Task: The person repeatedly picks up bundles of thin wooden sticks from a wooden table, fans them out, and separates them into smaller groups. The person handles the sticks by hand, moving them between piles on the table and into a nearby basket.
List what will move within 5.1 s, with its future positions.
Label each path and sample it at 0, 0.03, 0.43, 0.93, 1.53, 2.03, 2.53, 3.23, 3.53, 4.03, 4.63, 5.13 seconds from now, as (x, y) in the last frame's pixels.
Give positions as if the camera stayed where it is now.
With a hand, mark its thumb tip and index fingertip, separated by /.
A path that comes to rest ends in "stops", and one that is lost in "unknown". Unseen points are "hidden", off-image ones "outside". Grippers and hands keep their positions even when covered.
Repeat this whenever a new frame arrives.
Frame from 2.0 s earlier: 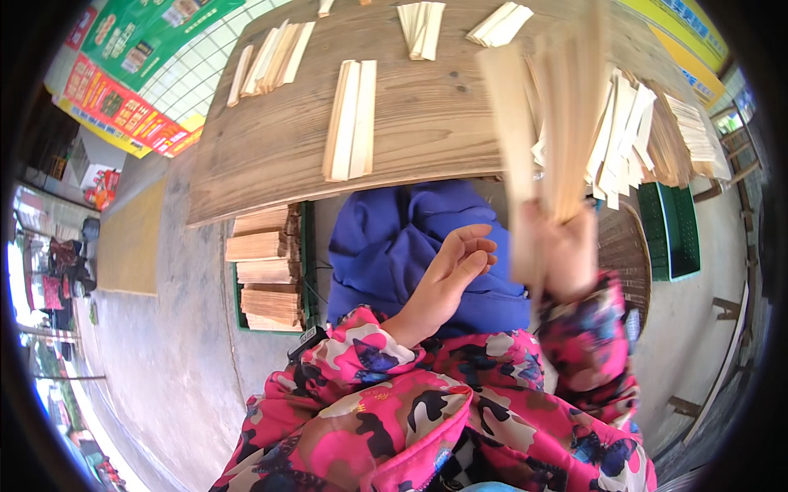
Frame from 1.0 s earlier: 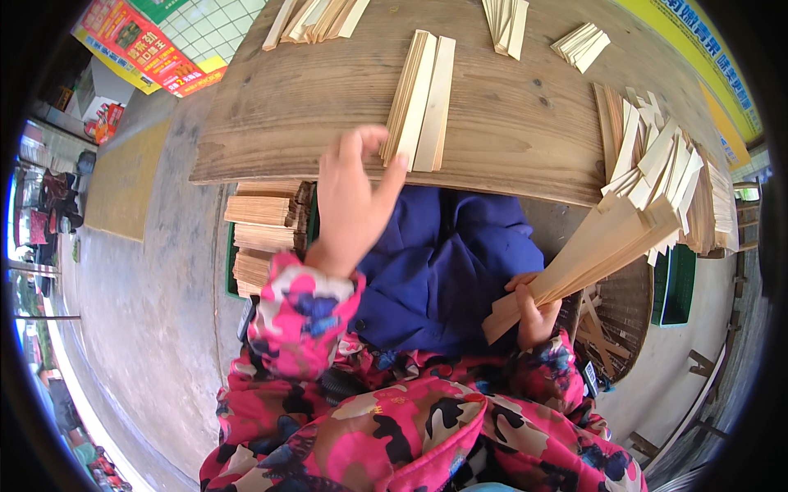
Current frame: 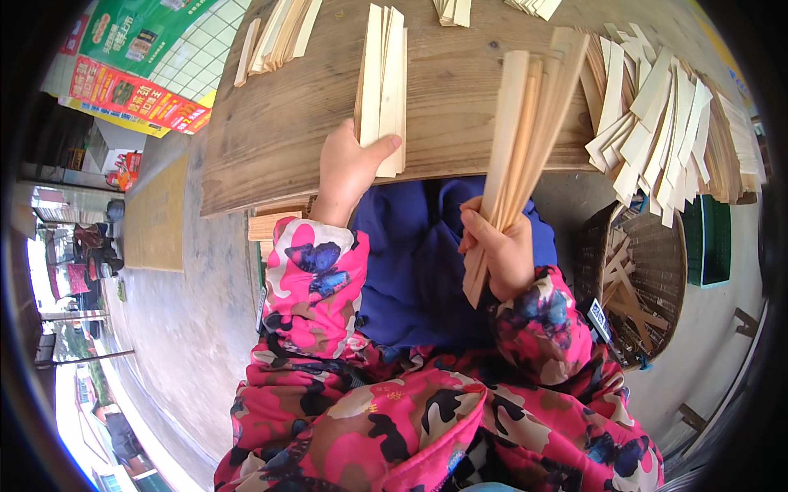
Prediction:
bundle of tan wooden sticks: (517, 160) (512, 159) (510, 152) (533, 148) (546, 126) (551, 160) (576, 157) (616, 122) (667, 88) (676, 110) (625, 123) (536, 172)
bundle of pale wooden sticks: (382, 92) (385, 90) (398, 97) (435, 145) (383, 106) (368, 125) (432, 126) (461, 129) (472, 133) (471, 134) (445, 130) (485, 144)
thin pale wooden stick: hidden hidden hidden hidden hidden hidden hidden hidden hidden (512, 168) (596, 121) (648, 91)
left hand: (396, 138)/(381, 129) (396, 138)/(381, 128) (411, 153)/(395, 140) (452, 232)/(433, 196) (413, 175)/(401, 176) (415, 190)/(404, 186) (464, 230)/(461, 214) (435, 235)/(451, 230) (439, 243)/(447, 233) (436, 241)/(449, 231) (441, 231)/(446, 221) (453, 254)/(452, 225)
right hand: (468, 214)/(465, 211) (463, 212)/(459, 209) (454, 195)/(452, 193) (464, 201)/(463, 198) (497, 182)/(505, 168) (474, 214)/(480, 201) (504, 217)/(504, 203) (535, 165)/(543, 141) (601, 122)/(606, 81) (616, 115)/(624, 100) (577, 169)/(561, 161) (477, 212)/(463, 204)

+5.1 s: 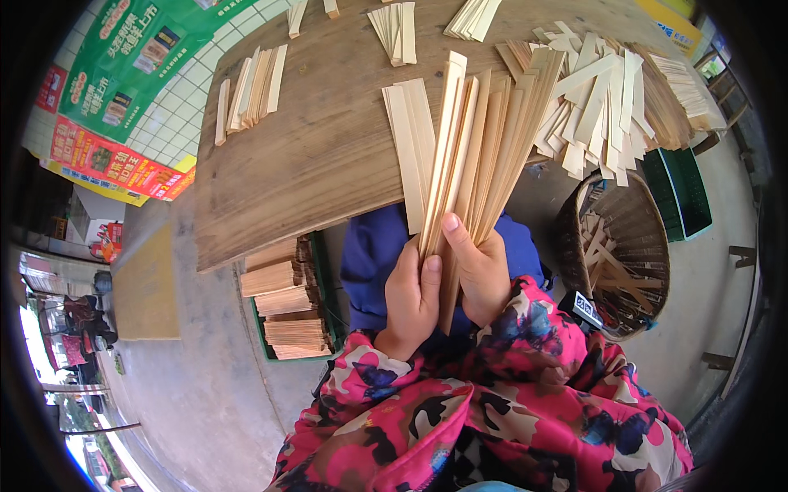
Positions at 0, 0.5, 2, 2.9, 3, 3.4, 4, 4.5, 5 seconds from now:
bundle of tan wooden sticks: (492, 172) (399, 207) (378, 221) (387, 220) (393, 210) (420, 207) (428, 204) (444, 205) (442, 218)
bundle of pale wooden sticks: (446, 160) (378, 202) hidden hidden hidden hidden hidden hidden hidden
small stack of wooden sticks: (410, 145) (410, 145) (415, 232) (476, 170) (498, 134) (528, 76) (628, 67) (545, 57) (594, 95)
thin pale wooden stick: hidden hidden hidden hidden hidden (448, 199) (530, 167) (594, 79) (594, 79)
left hand: (438, 258)/(432, 235) (435, 298)/(406, 240) (399, 270)/(394, 241) (397, 275)/(402, 248) (403, 284)/(404, 252) (421, 305)/(416, 260) (433, 304)/(428, 259) (445, 304)/(437, 260) (450, 307)/(444, 260)
right hand: (451, 217)/(438, 214) (415, 250)/(403, 243) (412, 285)/(410, 293) (472, 216)/(465, 216) (485, 191)/(475, 190) (504, 117)/(495, 91) (603, 53)/(594, 51) (546, 97)/(539, 91) (552, 132)/(552, 122)

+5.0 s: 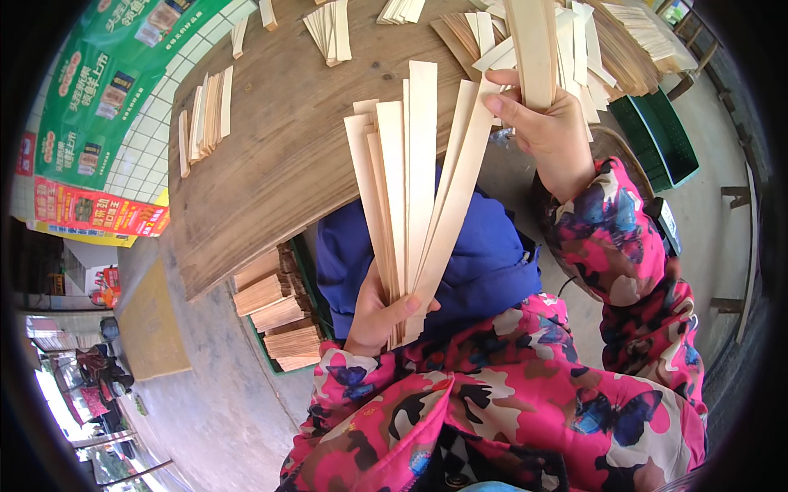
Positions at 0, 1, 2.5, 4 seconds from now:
bundle of tan wooden sticks: (398, 209) (404, 211) (348, 214) (342, 152)
small stack of wooden sticks: (533, 49) (511, 49) hidden hidden
left hand: (419, 298)/(409, 251) (421, 303)/(421, 258) (401, 280)/(399, 248) (305, 206)/(288, 169)
right hand: (491, 98)/(492, 87) (471, 79)/(469, 75) (418, 282)/(416, 250) (324, 213)/(324, 191)

